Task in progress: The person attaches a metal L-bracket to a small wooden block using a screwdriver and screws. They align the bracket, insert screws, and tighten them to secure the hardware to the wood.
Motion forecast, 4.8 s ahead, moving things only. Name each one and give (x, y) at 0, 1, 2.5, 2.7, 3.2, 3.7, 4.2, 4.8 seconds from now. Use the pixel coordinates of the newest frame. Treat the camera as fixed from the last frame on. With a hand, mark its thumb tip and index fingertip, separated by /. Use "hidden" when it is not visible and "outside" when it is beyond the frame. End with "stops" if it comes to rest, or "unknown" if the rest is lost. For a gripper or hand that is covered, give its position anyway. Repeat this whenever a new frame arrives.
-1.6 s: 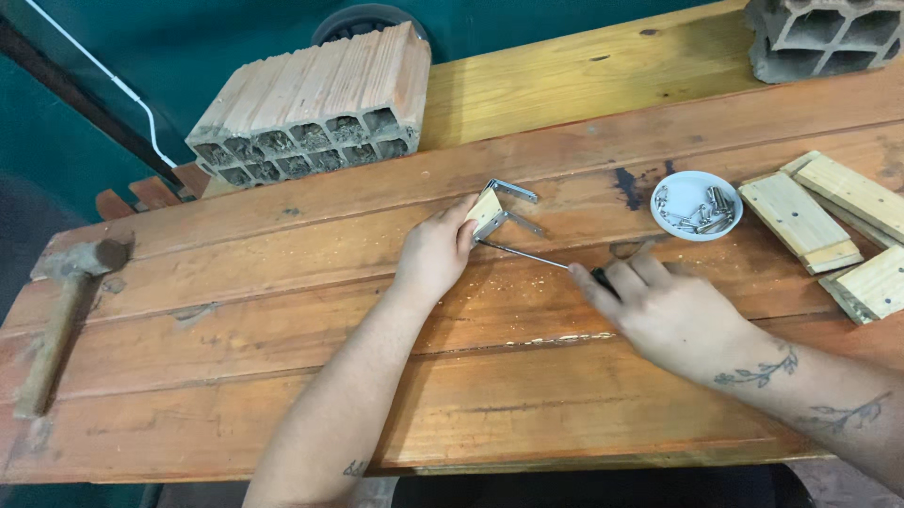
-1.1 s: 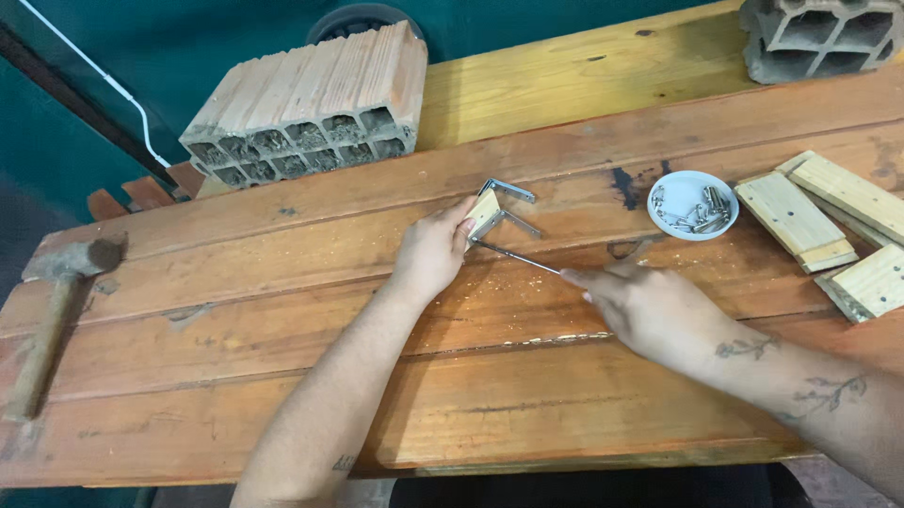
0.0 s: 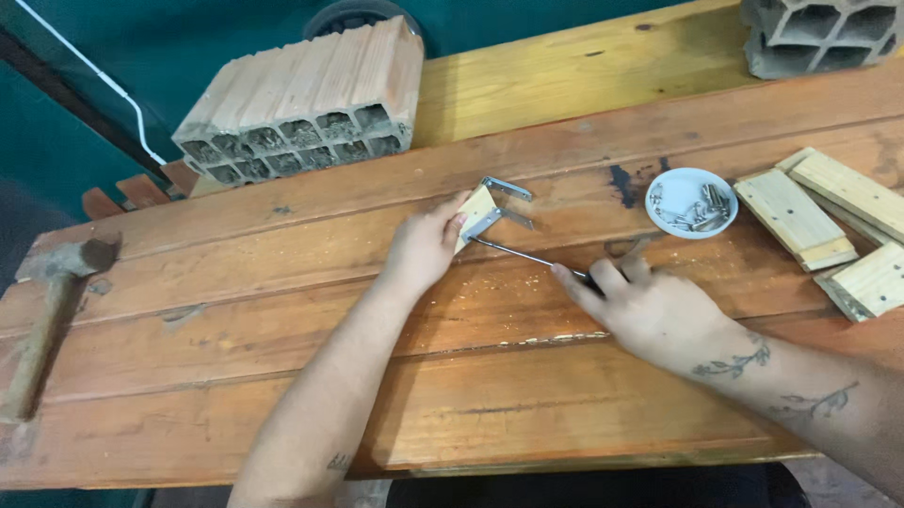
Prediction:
small wooden block with holes: (472, 216) (452, 221) (535, 272) (534, 272) (530, 268) (531, 267) (531, 264) (521, 263)
metal L-bracket: (499, 213) (484, 208) (563, 287) (561, 288) (558, 281) (559, 281) (559, 277) (559, 267)
black and green screwdriver: (568, 270) (578, 285) hidden hidden hidden hidden hidden (577, 287)
left hand: (462, 219)/(470, 193) (441, 215)/(449, 185) (528, 303)/(533, 248) (528, 302)/(533, 248) (526, 298)/(525, 244) (528, 297)/(525, 244) (528, 294)/(524, 242) (528, 293)/(516, 277)
right hand: (614, 301)/(573, 279) (608, 303)/(583, 277) (558, 308)/(547, 252) (557, 307)/(548, 253) (562, 288)/(563, 267) (562, 287)/(564, 272) (560, 282)/(564, 270) (569, 267)/(557, 251)

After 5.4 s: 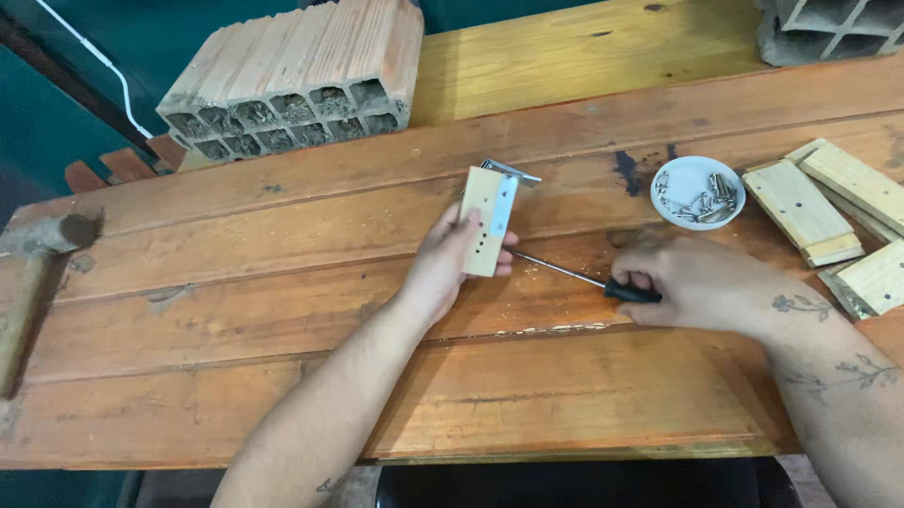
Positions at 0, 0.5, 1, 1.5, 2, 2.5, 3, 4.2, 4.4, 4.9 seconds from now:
small wooden block with holes: (484, 222) (430, 195) (430, 193) (437, 197) (429, 193) (442, 193) (443, 194) (444, 192) (431, 183) (413, 187)
metal L-bracket: (510, 183) (453, 157) (452, 156) (458, 160) (450, 154) (462, 162) (463, 163) (464, 162) (454, 148) (431, 148)
black and green screwdriver: (600, 284) (591, 236) (582, 250) (575, 249) (564, 252) (555, 262) (560, 266) (569, 263) (570, 253) (574, 278)
left hand: (476, 210)/(491, 208) (405, 178)/(457, 178) (406, 183)/(447, 186) (417, 185)/(452, 193) (418, 185)/(447, 192) (434, 191)/(453, 200) (435, 190)/(453, 204) (436, 187)/(456, 206) (422, 179)/(445, 192) (384, 174)/(436, 172)
right hand: (621, 316)/(637, 293) (611, 263)/(604, 228) (604, 269)/(578, 241) (593, 271)/(569, 242) (595, 281)/(563, 252) (577, 284)/(555, 267) (573, 278)/(551, 260) (587, 265)/(559, 251) (588, 260)/(560, 243) (593, 291)/(575, 270)

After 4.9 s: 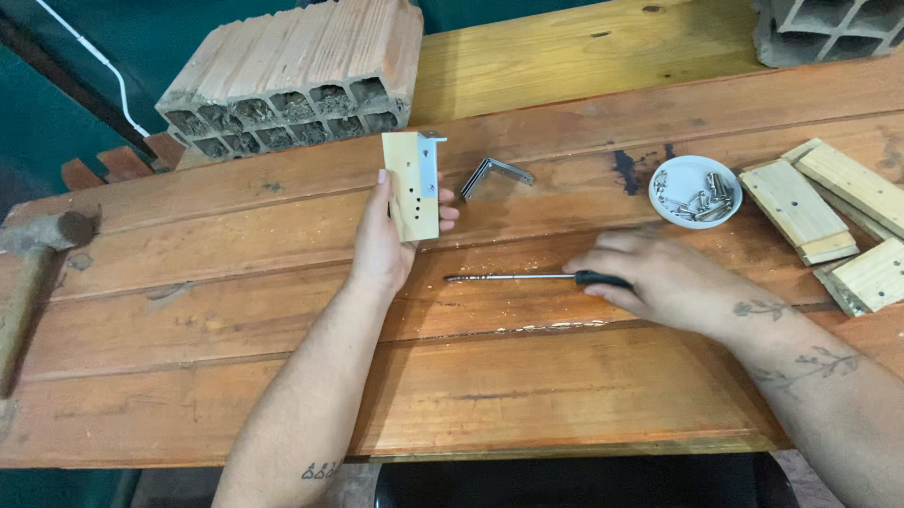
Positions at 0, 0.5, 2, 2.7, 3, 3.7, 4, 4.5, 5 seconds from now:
small wooden block with holes: (410, 186) (498, 232) (500, 216) (496, 229) (486, 233) (504, 244) (509, 257) stops
metal L-bracket: (428, 148) (525, 192) (525, 179) (517, 184) (508, 201) (532, 203) stops
black and green screwdriver: (568, 277) (558, 297) stops
small metal screw: hidden hidden hidden (563, 224) (524, 223) stops
left hand: (382, 173)/(433, 172) (472, 217)/(523, 219) (480, 200)/(534, 196) (471, 210)/(521, 196) (450, 201)/(510, 201) (483, 218)/(527, 223) (496, 217)/(531, 226) (500, 216)/(530, 218) (490, 229)/(533, 236)
right hand: (587, 290)/(570, 269) (569, 315)/(554, 283) (691, 210)/(692, 202) (565, 235)/(560, 212) (531, 230)/(530, 212) (539, 225)/(546, 222) (538, 229)/(539, 216) stops

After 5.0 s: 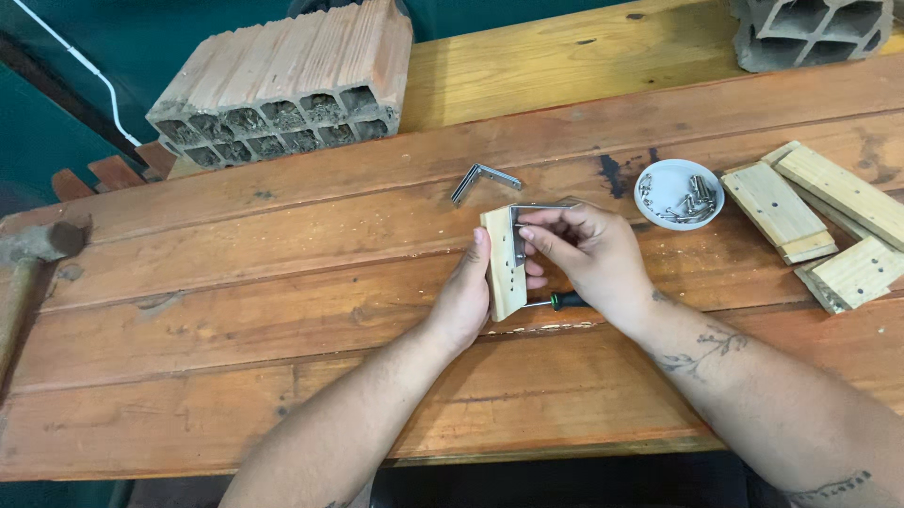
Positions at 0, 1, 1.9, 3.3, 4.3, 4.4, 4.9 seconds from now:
small wooden block with holes: (503, 262) (499, 253) (418, 215) stops
metal L-bracket: (518, 210) (520, 211) (430, 174) stops
black and green screwdriver: (545, 302) (545, 302) (543, 293) (547, 252) (549, 249) (550, 250) (556, 251)
small metal screw: (518, 226) (514, 231) (432, 185) (434, 192) stops
left hand: (480, 236)/(523, 241) (477, 232)/(517, 235) (394, 179)/(445, 181) (389, 178)/(448, 189) (395, 185)/(443, 203) stops
right hand: (523, 234)/(522, 220) (511, 233)/(514, 249) (558, 313)/(557, 291) (572, 276)/(546, 247) (566, 271)/(546, 248) (563, 270)/(550, 256) (568, 266)/(554, 252)

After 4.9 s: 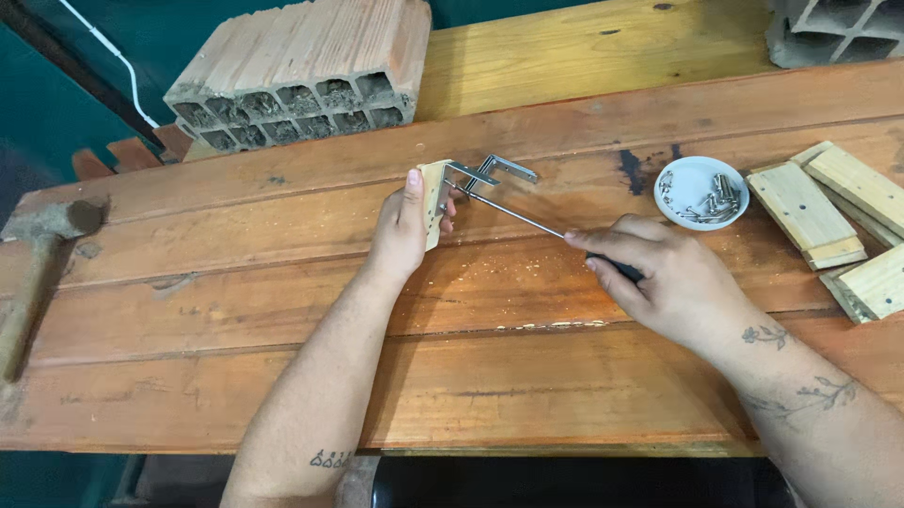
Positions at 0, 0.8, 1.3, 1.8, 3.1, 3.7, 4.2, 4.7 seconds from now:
black and green screwdriver: (573, 244) (570, 247) (575, 244) (575, 249) (588, 229) (588, 234) stops
right hand: (585, 260)/(570, 245) (590, 253)/(562, 238) (589, 264)/(577, 237) (583, 276)/(579, 236) (596, 248)/(604, 227) stops

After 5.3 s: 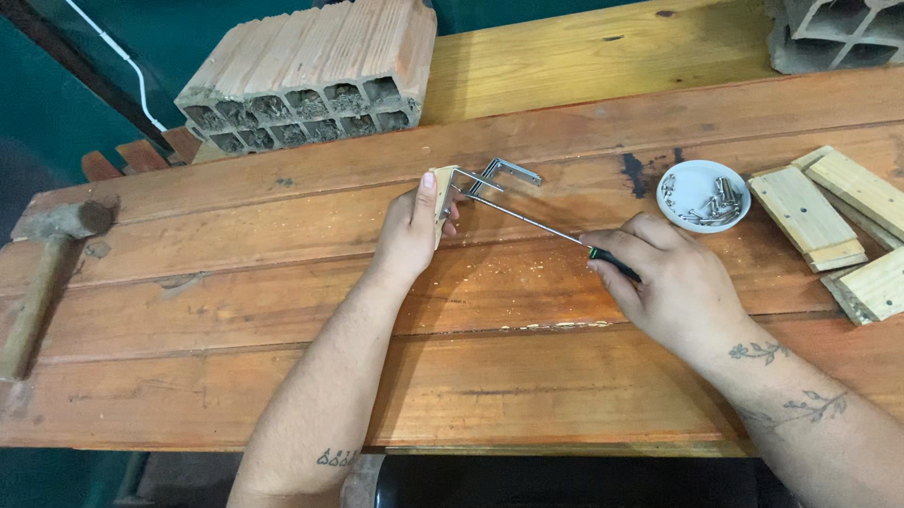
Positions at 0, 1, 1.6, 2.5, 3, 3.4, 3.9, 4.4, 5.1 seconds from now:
right hand: (596, 262)/(586, 238) (591, 283)/(592, 244) (597, 260)/(593, 249) (596, 252)/(587, 232) (596, 258)/(600, 240) (593, 265)/(596, 238) (596, 253)/(593, 230) (594, 261)/(592, 229) (597, 263)/(601, 235)

